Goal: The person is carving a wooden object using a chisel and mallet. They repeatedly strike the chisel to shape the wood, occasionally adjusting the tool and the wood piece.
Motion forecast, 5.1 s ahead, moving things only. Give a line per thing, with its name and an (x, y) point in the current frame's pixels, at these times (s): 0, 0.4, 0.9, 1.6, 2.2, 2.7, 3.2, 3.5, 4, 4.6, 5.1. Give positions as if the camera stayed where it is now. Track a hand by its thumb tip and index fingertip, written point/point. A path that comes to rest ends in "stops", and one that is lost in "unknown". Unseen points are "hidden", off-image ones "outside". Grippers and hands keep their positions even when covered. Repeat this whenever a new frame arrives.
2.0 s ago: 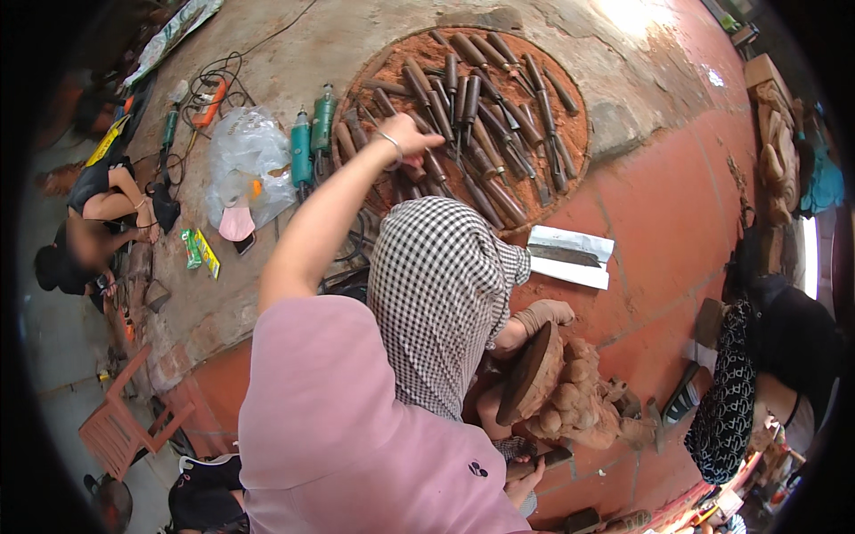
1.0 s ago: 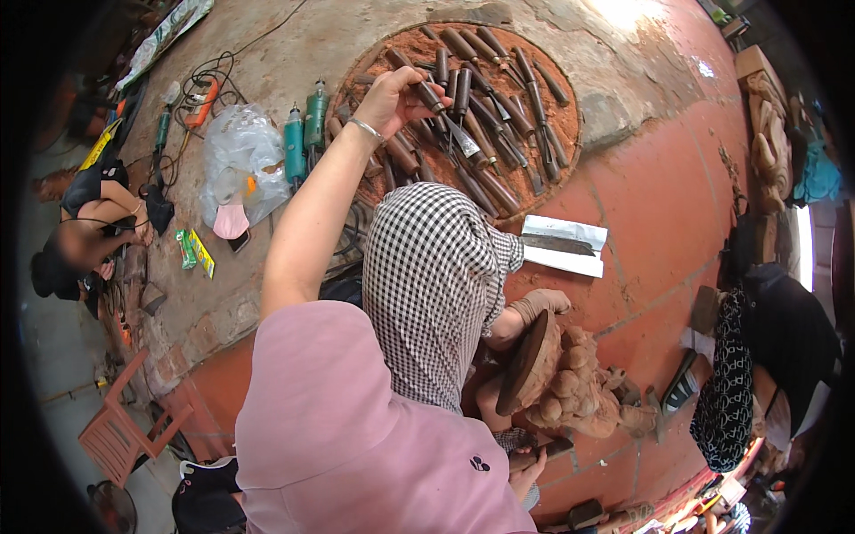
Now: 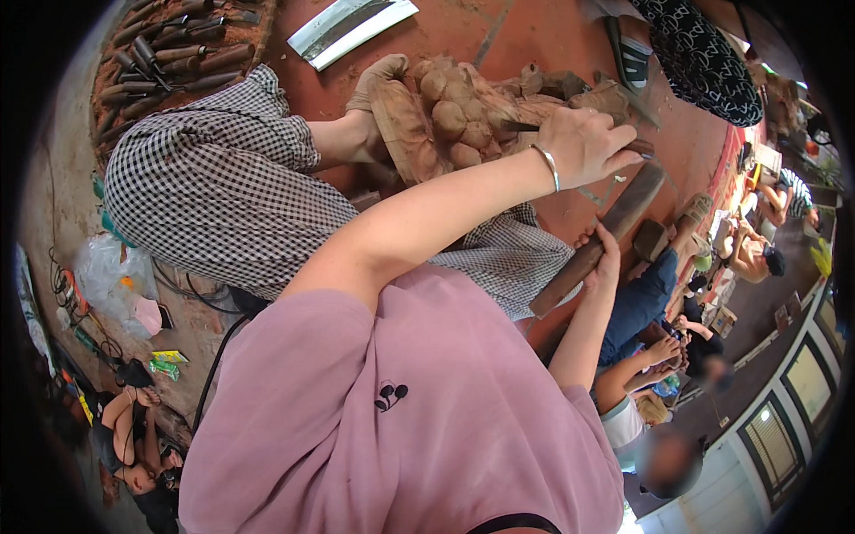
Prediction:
wide flat chisel with dark handle: (578, 136) (587, 132) (587, 115) (587, 117) (588, 128) (587, 131) (590, 145) (589, 129) (589, 115) stops
long wooden mallet: (603, 236) (622, 223) (650, 205) (654, 207) (656, 211) (662, 216) (665, 212) (673, 213) (670, 207) stops
left hand: (636, 163)/(620, 142) (645, 156)/(624, 135) (647, 124)/(622, 106) (646, 131)/(628, 109) (646, 148)/(632, 120) (644, 150)/(631, 121) (650, 165)/(633, 138) (651, 150)/(632, 128) (651, 127)/(628, 110) (652, 136)/(631, 114) (651, 137)/(631, 112)
right hand: (598, 225)/(595, 213) (615, 212)/(612, 200) (629, 198)/(632, 181) (623, 207)/(635, 191) (622, 213)/(640, 197) (621, 217)/(641, 205) (622, 218)/(640, 211) (631, 215)/(659, 197) stops

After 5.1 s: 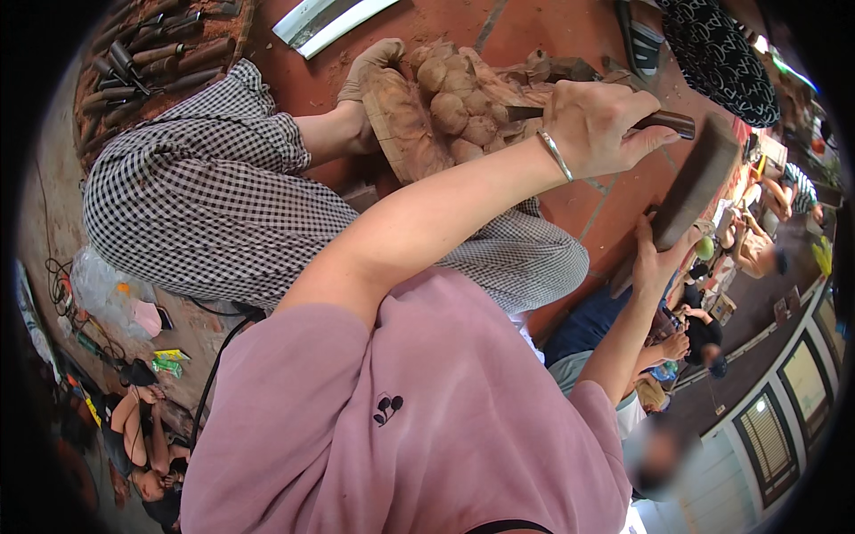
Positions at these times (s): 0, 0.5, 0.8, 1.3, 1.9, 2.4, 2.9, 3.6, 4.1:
wide flat chisel with dark handle: (601, 119) (595, 117) (600, 144) (605, 119) (603, 108) (601, 109) (599, 136) (605, 120) (604, 119)
long wooden mallet: (681, 207) (678, 208) (683, 211) (697, 218) (703, 209) (709, 211) (695, 205) (702, 215) (703, 209)
left hand: (669, 142)/(649, 113) (664, 141)/(644, 112) (668, 164)/(646, 137) (675, 144)/(650, 115) (676, 127)/(650, 99) (675, 126)/(648, 98) (671, 155)/(651, 126) (672, 144)/(653, 112) (670, 143)/(649, 109)

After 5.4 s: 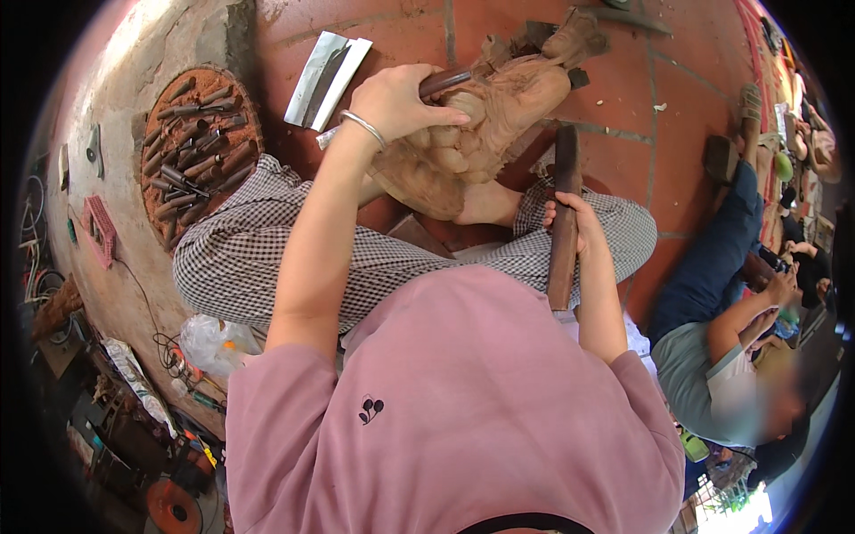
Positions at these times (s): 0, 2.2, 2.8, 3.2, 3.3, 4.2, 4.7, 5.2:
wide flat chisel with dark handle: (407, 97) (174, 187) hidden hidden hidden hidden hidden hidden
long wooden mallet: (565, 216) (578, 196) (573, 181) (572, 181) (572, 180) (567, 182) (571, 185) (575, 185)
carved wooden sculpture: (474, 125) (450, 117) stops
left hand: (460, 113)/(434, 86) (179, 194)/(170, 199) (186, 230)/(189, 234) (208, 248)/(210, 250) (214, 241)/(213, 249) (219, 242)/(220, 247) (246, 185)/(241, 169) (267, 190)/(257, 172)
right hand: (558, 192)/(554, 195) (571, 179)/(567, 189) (568, 178)/(568, 194) (569, 178)/(570, 195) (569, 179)/(570, 195) (571, 186)/(564, 190) (567, 179)/(567, 193) (571, 179)/(570, 191)

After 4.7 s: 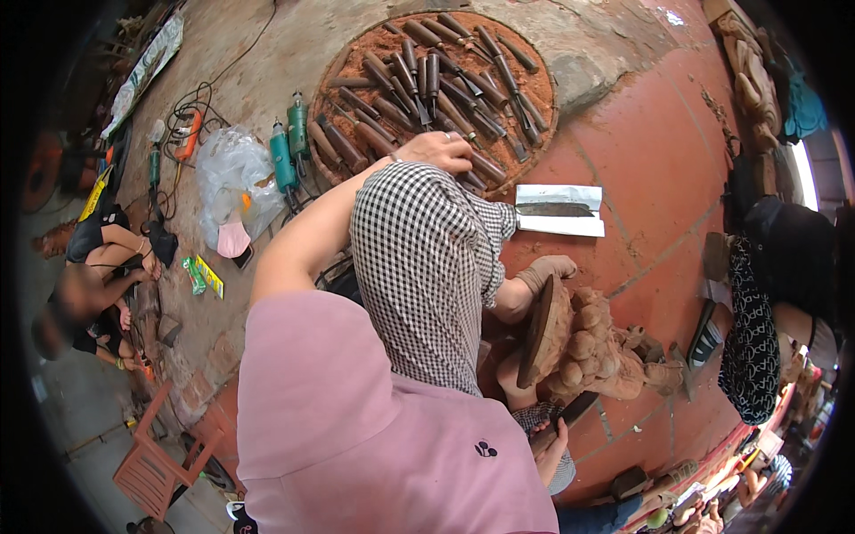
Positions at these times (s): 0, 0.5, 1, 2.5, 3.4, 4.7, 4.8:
dark wooden-handled carving gouge: hidden hidden (463, 78) (616, 412) (639, 376) stops
long wooden mallet: (561, 423) (561, 424) (561, 425) (569, 458) (627, 449) (640, 443) (640, 446)
left hand: (449, 172)/(466, 162) (451, 197)/(465, 178) (460, 54)/(461, 56) (622, 448)/(623, 429) (663, 399)/(657, 379) (669, 396)/(663, 376) (669, 398)/(664, 378)
right hand: (564, 418)/(553, 423) (564, 419)/(553, 423) (560, 419)/(551, 423) (576, 447)/(577, 440) (632, 438)/(629, 431) (631, 434)/(640, 429) (629, 435)/(640, 430)

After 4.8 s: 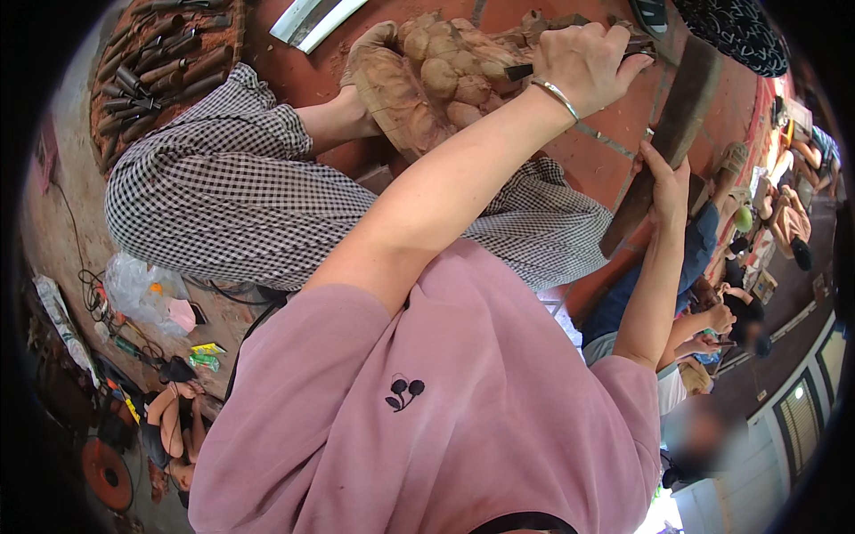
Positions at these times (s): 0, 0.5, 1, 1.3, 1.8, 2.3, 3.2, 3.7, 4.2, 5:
dark wooden-handled carving gouge: (581, 59) (584, 61) (584, 65) (592, 92) (587, 56) (586, 55) (584, 56) (582, 57) (582, 59) (588, 67)
long wooden mallet: (663, 150) (662, 150) (669, 148) (671, 149) (689, 149) (685, 144) (692, 146) (693, 146) (696, 148) (686, 156)
left hand: (644, 66)/(614, 46) (649, 73)/(619, 46) (657, 81)/(622, 50) (660, 100)/(630, 70) (655, 60)/(621, 42) (653, 57)/(617, 39) (655, 61)/(619, 38) (659, 67)/(622, 38) (659, 73)/(619, 41) (658, 84)/(633, 58)
right hand: (637, 143)/(647, 131) (642, 150)/(651, 136) (642, 154)/(655, 147) (643, 156)/(658, 144) (665, 142)/(670, 139) (654, 144)/(665, 139) (662, 148)/(675, 134) (658, 150)/(674, 134) (659, 152)/(676, 139) (655, 158)/(665, 159)

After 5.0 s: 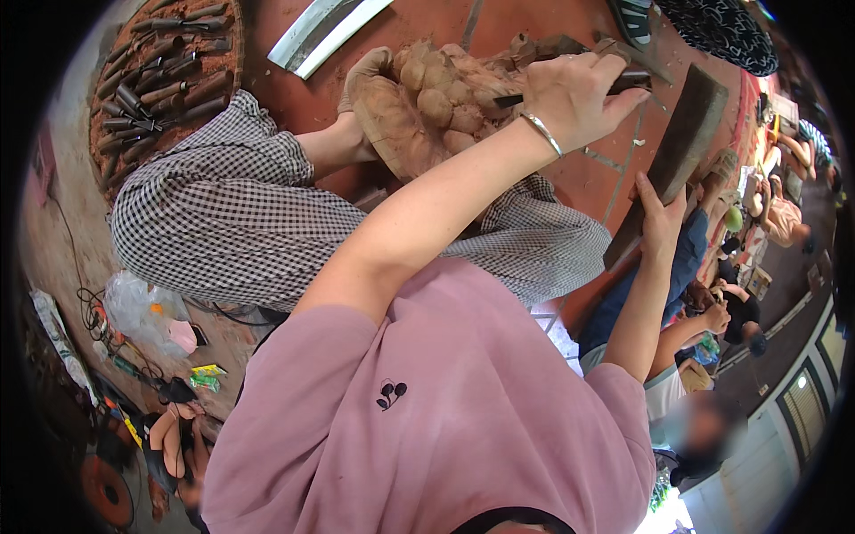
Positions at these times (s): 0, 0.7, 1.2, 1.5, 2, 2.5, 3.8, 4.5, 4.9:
long wooden mallet: (671, 168) (645, 159) (661, 170) (652, 165) (645, 161) (647, 163) (654, 179) (666, 176) (672, 171)
left hand: (641, 102)/(617, 78) (627, 95)/(605, 75) (633, 107)/(609, 82) (634, 97)/(609, 73) (631, 96)/(605, 74) (628, 100)/(603, 76) (631, 116)/(606, 85) (624, 118)/(599, 88) (636, 113)/(610, 90)
right hand: (640, 172)/(650, 172) (624, 173)/(650, 145) (635, 170)/(647, 160) (636, 174)/(659, 156) (627, 177)/(652, 150) (627, 181)/(655, 153) (626, 181)/(660, 154) (625, 182)/(655, 159) (633, 179)/(651, 169)

